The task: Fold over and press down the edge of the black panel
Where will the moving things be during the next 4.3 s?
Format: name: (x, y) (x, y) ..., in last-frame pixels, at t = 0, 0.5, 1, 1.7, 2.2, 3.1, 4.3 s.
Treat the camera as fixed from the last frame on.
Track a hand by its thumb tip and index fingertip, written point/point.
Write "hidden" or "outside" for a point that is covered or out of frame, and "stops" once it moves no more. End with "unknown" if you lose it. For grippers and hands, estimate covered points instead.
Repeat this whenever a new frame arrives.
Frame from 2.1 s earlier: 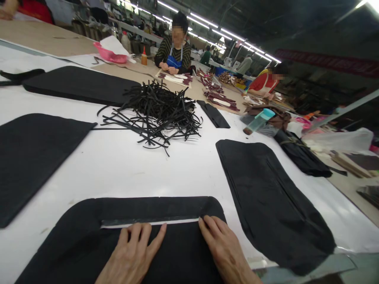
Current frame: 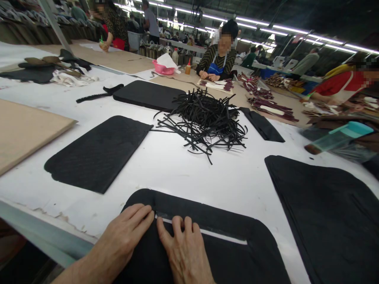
black fabric panel with slot: (192, 248) (186, 246) (190, 249) (190, 246) (191, 245) (188, 244) (186, 244)
left hand: (132, 227)/(156, 216) (143, 239)/(164, 228) unknown
right hand: (168, 235)/(159, 218) (197, 244)/(191, 229) (261, 270)/(241, 248) (176, 222)/(171, 220) (176, 220)/(173, 222) (206, 224)/(202, 229) (207, 219)/(203, 224)

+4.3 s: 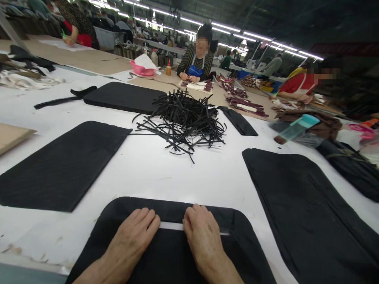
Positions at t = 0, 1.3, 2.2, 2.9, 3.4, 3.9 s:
left hand: (143, 224)/(159, 219) (138, 237)/(154, 223) (159, 239)/(177, 224) (161, 247)/(182, 228) (181, 237)/(198, 222) (197, 244)/(202, 227)
right hand: (190, 218)/(187, 224) (190, 218)/(188, 225) (195, 227)/(189, 222) (213, 222)/(211, 228) (215, 220)/(212, 226) (218, 224)/(216, 223)

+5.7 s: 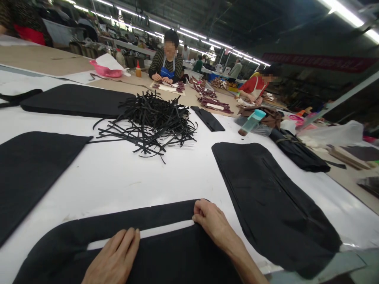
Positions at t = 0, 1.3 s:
black fabric panel with slot: (141, 252) (125, 260)
left hand: (115, 256)/(140, 235) (89, 281)/(110, 252)
right hand: (199, 218)/(198, 220) (105, 227)/(102, 230)

